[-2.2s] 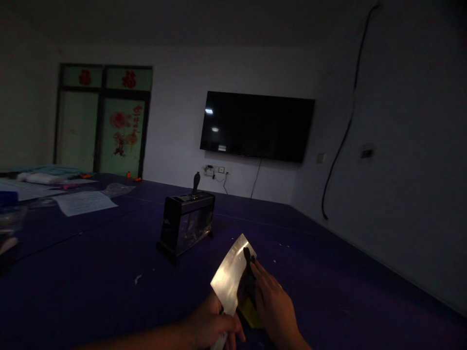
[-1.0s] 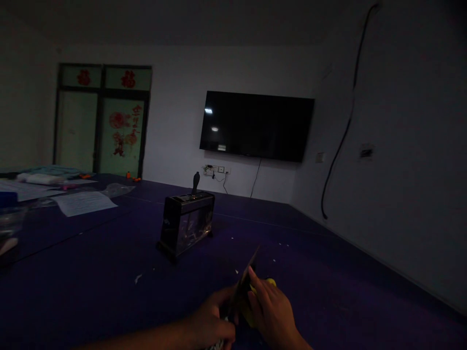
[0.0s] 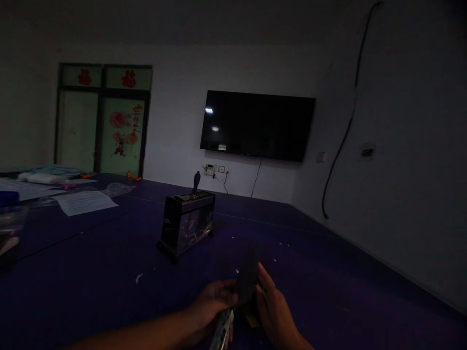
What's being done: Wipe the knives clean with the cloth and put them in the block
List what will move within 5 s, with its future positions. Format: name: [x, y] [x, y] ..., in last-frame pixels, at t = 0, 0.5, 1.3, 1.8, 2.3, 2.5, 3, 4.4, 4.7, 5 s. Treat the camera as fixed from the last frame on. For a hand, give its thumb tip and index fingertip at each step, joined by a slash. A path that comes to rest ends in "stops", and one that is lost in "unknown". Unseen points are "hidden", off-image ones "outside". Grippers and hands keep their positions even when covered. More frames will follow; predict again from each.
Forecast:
steel cleaver: [242, 291] [232, 281] [230, 279] [237, 274] [236, 275] [236, 274] [232, 276] [230, 276] stops
yellow and black cloth: [252, 311] [249, 303] [265, 288] [259, 290] [261, 284] [261, 283] [262, 284] [261, 288] stops
left hand: [237, 296]/[240, 287] [227, 278]/[230, 284] [227, 282]/[226, 276] [237, 310]/[232, 271] [240, 320]/[244, 283] [240, 319]/[245, 284] [237, 315]/[244, 294] [233, 313]/[236, 295] stops
right hand: [258, 291]/[254, 266] [256, 289]/[252, 267] [245, 304]/[230, 289] [250, 305]/[240, 287] [251, 310]/[237, 292] [249, 310]/[237, 293] [250, 308]/[235, 290] [247, 300]/[235, 283] [249, 313]/[233, 298] [249, 314]/[233, 299]

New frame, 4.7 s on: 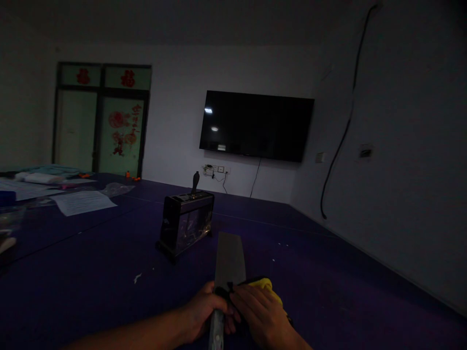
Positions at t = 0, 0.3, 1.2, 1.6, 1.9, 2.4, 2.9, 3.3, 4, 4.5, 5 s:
right hand: [247, 312]/[231, 298] [247, 314]/[231, 299] [246, 302]/[231, 288] [244, 303]/[230, 288] [243, 303]/[229, 288] [244, 304]/[230, 289] [246, 305]/[230, 291] [250, 302]/[232, 285] [245, 318]/[231, 304] [248, 302]/[234, 284] [251, 301]/[234, 282]

